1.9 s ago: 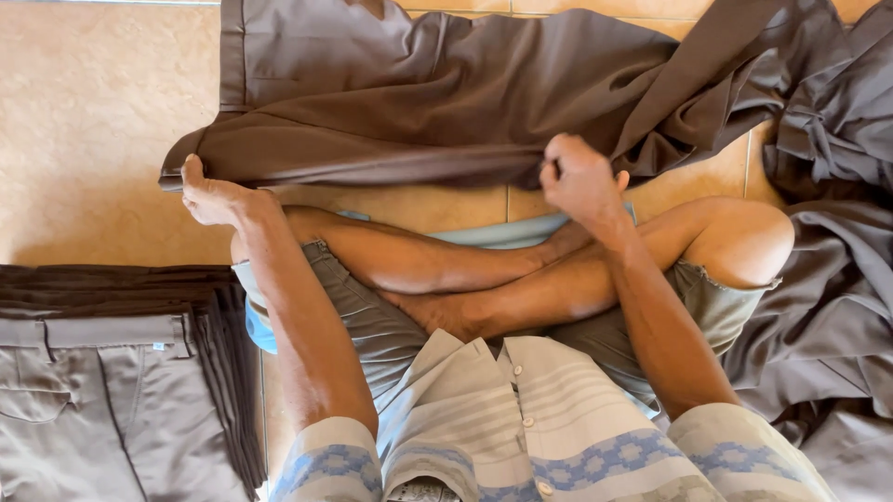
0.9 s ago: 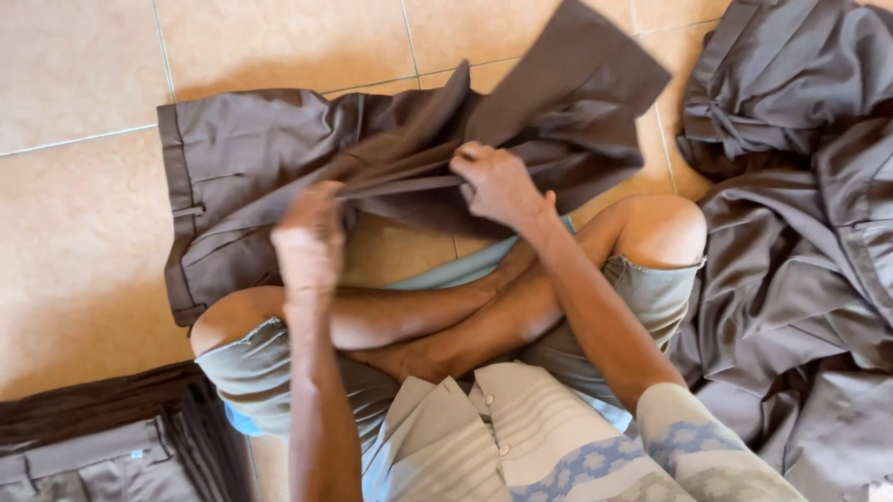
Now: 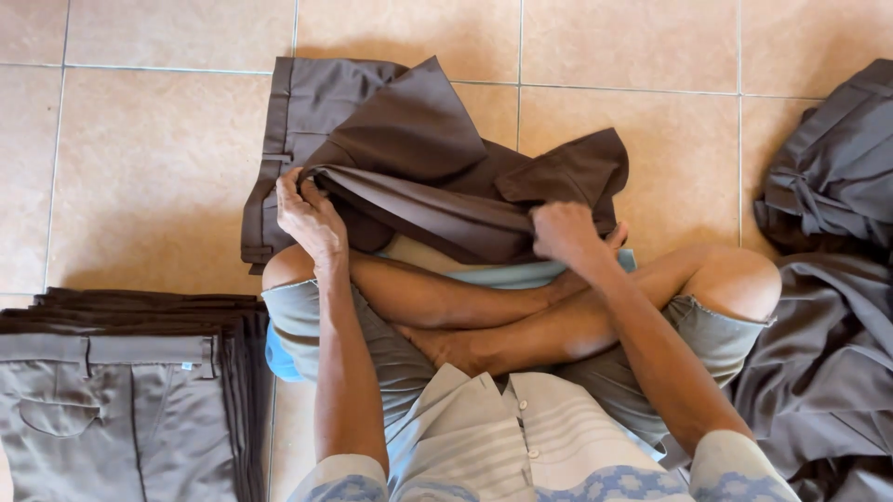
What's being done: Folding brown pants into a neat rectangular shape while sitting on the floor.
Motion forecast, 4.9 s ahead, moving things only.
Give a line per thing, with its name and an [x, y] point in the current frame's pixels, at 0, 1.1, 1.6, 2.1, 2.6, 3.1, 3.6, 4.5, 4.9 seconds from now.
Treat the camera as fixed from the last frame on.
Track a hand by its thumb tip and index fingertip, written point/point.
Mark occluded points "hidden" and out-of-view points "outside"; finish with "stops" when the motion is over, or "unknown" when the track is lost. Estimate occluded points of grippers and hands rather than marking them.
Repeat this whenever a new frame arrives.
brown trousers: [419, 167] [466, 149] [452, 154] [432, 148] [420, 154] [408, 160] [406, 162] [405, 157] [427, 141]
left hand: [305, 183]/[308, 169] [421, 218]/[403, 190] [411, 227]/[381, 194] [486, 198]/[429, 164] [411, 225]/[375, 169] [388, 187]/[367, 176] [383, 160]/[378, 157] [417, 230]/[422, 200] [327, 107]/[323, 49]
right hand: [548, 244]/[549, 222] [578, 176]/[596, 176] [623, 179]/[636, 173] [541, 190]/[560, 162] [550, 174]/[581, 154] [544, 203]/[572, 171] [533, 204]/[568, 175] [628, 142]/[637, 135] [653, 91]/[671, 51]

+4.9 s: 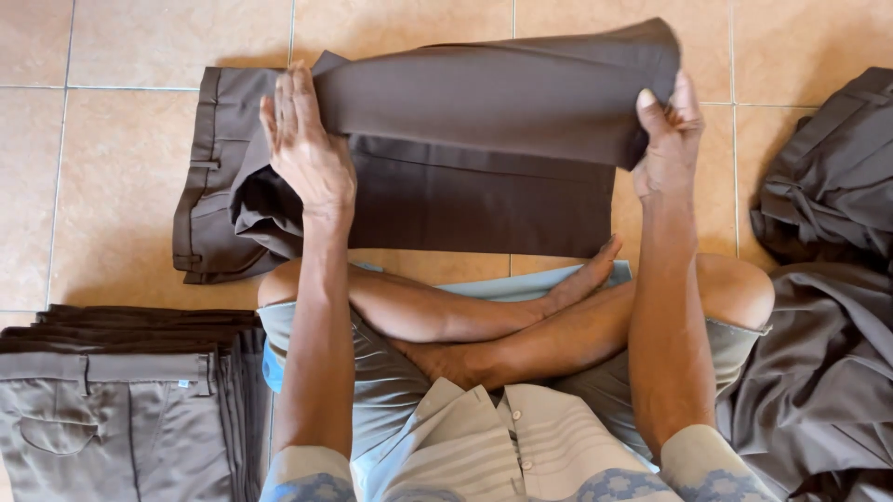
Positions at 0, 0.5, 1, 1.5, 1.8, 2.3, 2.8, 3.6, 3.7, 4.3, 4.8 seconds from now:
brown trousers: [412, 160] [398, 170] [395, 167] [404, 164] [403, 160] [396, 164] [352, 160] [418, 174] [418, 171] [392, 176] [395, 170]
left hand: [313, 128]/[306, 73] [386, 231]/[395, 228] [403, 240]/[406, 225] [412, 243]/[414, 233] [418, 238]/[417, 234] [434, 248]/[443, 219] [441, 248]/[444, 225] [445, 239]/[438, 207] [440, 242]/[436, 211] [436, 225]/[429, 209] [426, 225]/[416, 218]
right hand: [636, 106]/[654, 67] [590, 188]/[603, 178] [601, 171]/[613, 173] [535, 209]/[542, 180] [497, 240]/[497, 218] [624, 176]/[650, 174] [513, 154]/[515, 153] [592, 176]/[628, 168] [576, 190]/[605, 176] [562, 165]/[570, 160] [581, 176]/[593, 174]

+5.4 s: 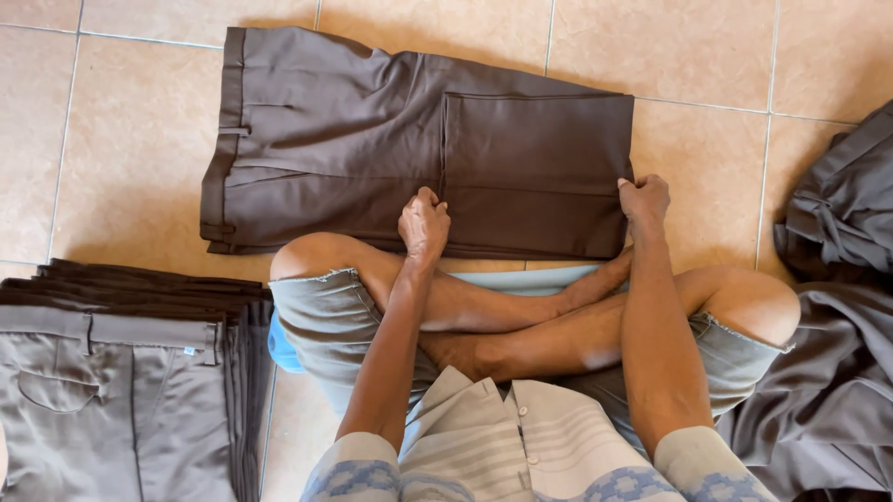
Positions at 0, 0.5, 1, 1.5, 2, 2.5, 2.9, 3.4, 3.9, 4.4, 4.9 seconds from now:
brown trousers: [412, 151] [405, 144] [364, 146] [386, 146] [397, 146] [350, 151] [369, 146] [473, 139] [472, 153] stops
left hand: [444, 206]/[435, 205] [452, 191]/[451, 186] [465, 175]/[462, 174] [496, 183]/[485, 180] [468, 145]/[465, 141] [255, 173]/[245, 177] [288, 167]/[272, 168] [383, 159]/[370, 153] [390, 172]/[361, 162] [466, 196]/[428, 156] [463, 194]/[427, 150]
right hand: [623, 180]/[635, 182] [598, 161]/[611, 162] [470, 191]/[478, 170] [556, 196]/[564, 199] [582, 196]/[572, 209] [484, 202]/[482, 206] [461, 188]/[471, 189] [564, 187]/[577, 195] [550, 229]/[569, 223] [521, 150]/[544, 120] [544, 107]/[574, 81]

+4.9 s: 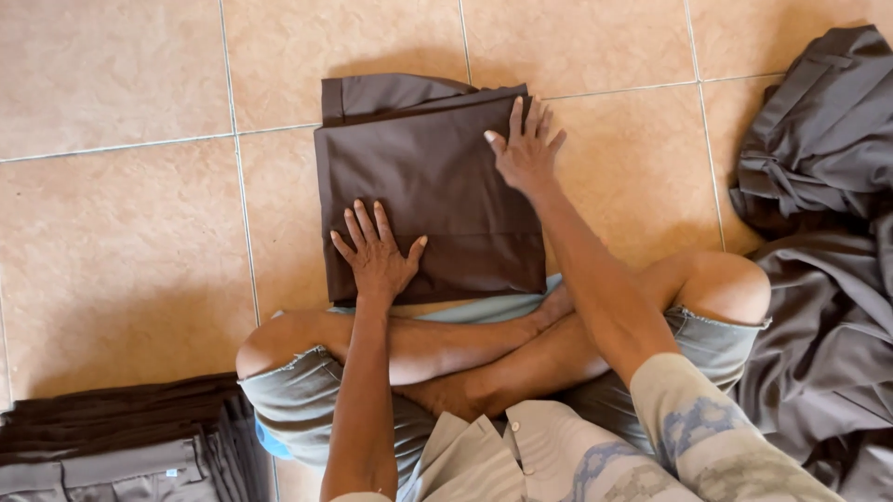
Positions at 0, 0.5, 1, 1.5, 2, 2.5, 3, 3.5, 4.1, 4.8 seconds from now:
brown trousers: [430, 192] [430, 192] [436, 202] [308, 192] [421, 195] [415, 185] [420, 183] [453, 173] [467, 167] [461, 192]
left hand: [425, 243]/[377, 207] [396, 242]/[358, 210] [366, 245]/[342, 226] [279, 163]/[296, 139] [507, 295]/[488, 262] [456, 281]/[437, 250] [452, 277]/[441, 255] [384, 258]/[366, 252] [411, 278]/[410, 272] [456, 305]/[444, 298]
right hand: [486, 139]/[511, 104] [530, 270]/[525, 229] [523, 238]/[530, 231] [523, 237]/[527, 216] [521, 231]/[523, 252] [507, 223]/[524, 215] [508, 239]/[519, 243] [559, 200]/[575, 178] [526, 223]/[535, 198] [479, 251]/[488, 238]

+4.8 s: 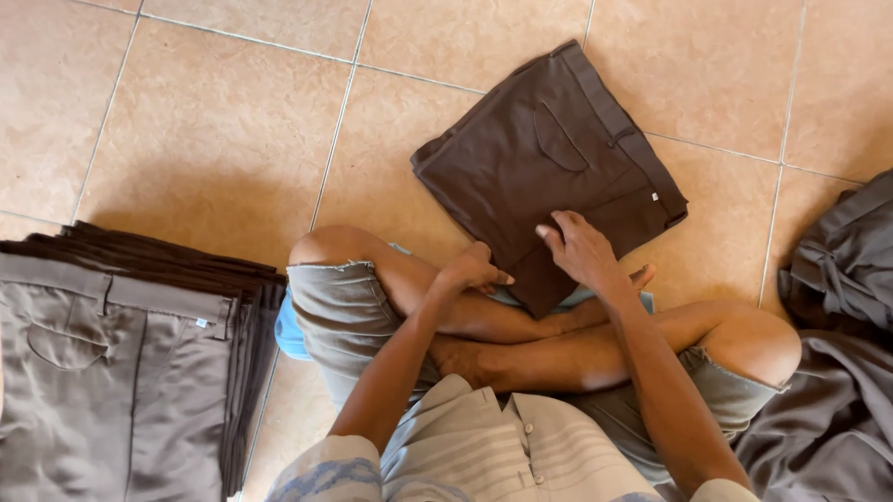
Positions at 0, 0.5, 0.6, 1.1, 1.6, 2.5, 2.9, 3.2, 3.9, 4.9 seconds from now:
brown trousers: [547, 174] [549, 172] [547, 170] [543, 166] [512, 154] [521, 148] stops
left hand: [502, 278]/[489, 271] [432, 173]/[423, 168] [434, 169]/[424, 166] [406, 162]/[397, 166] [422, 170]/[397, 151] [500, 203]/[453, 161] [499, 202]/[452, 161] [497, 202]/[450, 162] [430, 165]/[395, 153] [492, 173]/[471, 142]
right hand: [543, 233]/[552, 227] [541, 260]/[554, 219] [541, 261]/[554, 219] [538, 261]/[551, 218] [574, 215]/[578, 214] [530, 227]/[558, 180] [538, 218]/[574, 177] [583, 198]/[621, 185] [598, 187]/[625, 197] [591, 186]/[628, 177]

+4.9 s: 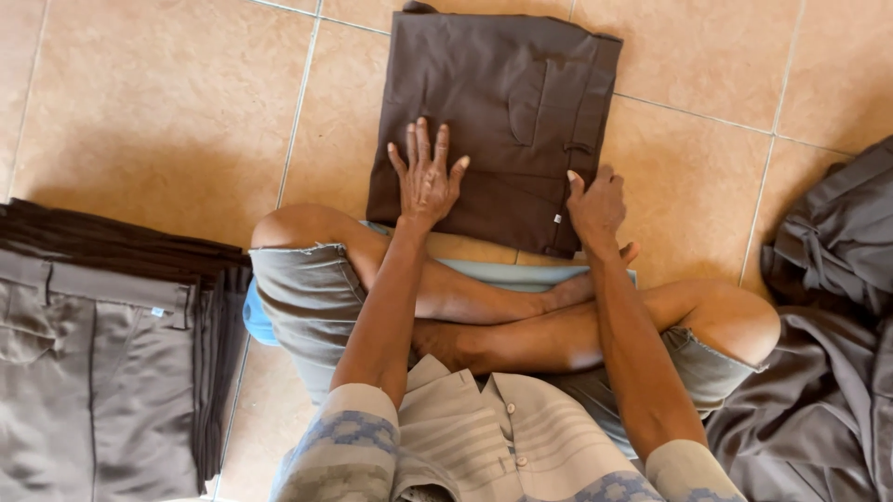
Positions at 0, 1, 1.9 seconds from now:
brown trousers: [493, 132] [500, 124] [474, 159]
left hand: [468, 160]/[446, 127] [420, 144]/[383, 129] [388, 161]/[372, 130]
right hand: [570, 173]/[608, 164] [563, 164]/[599, 174] [563, 150]/[567, 147]

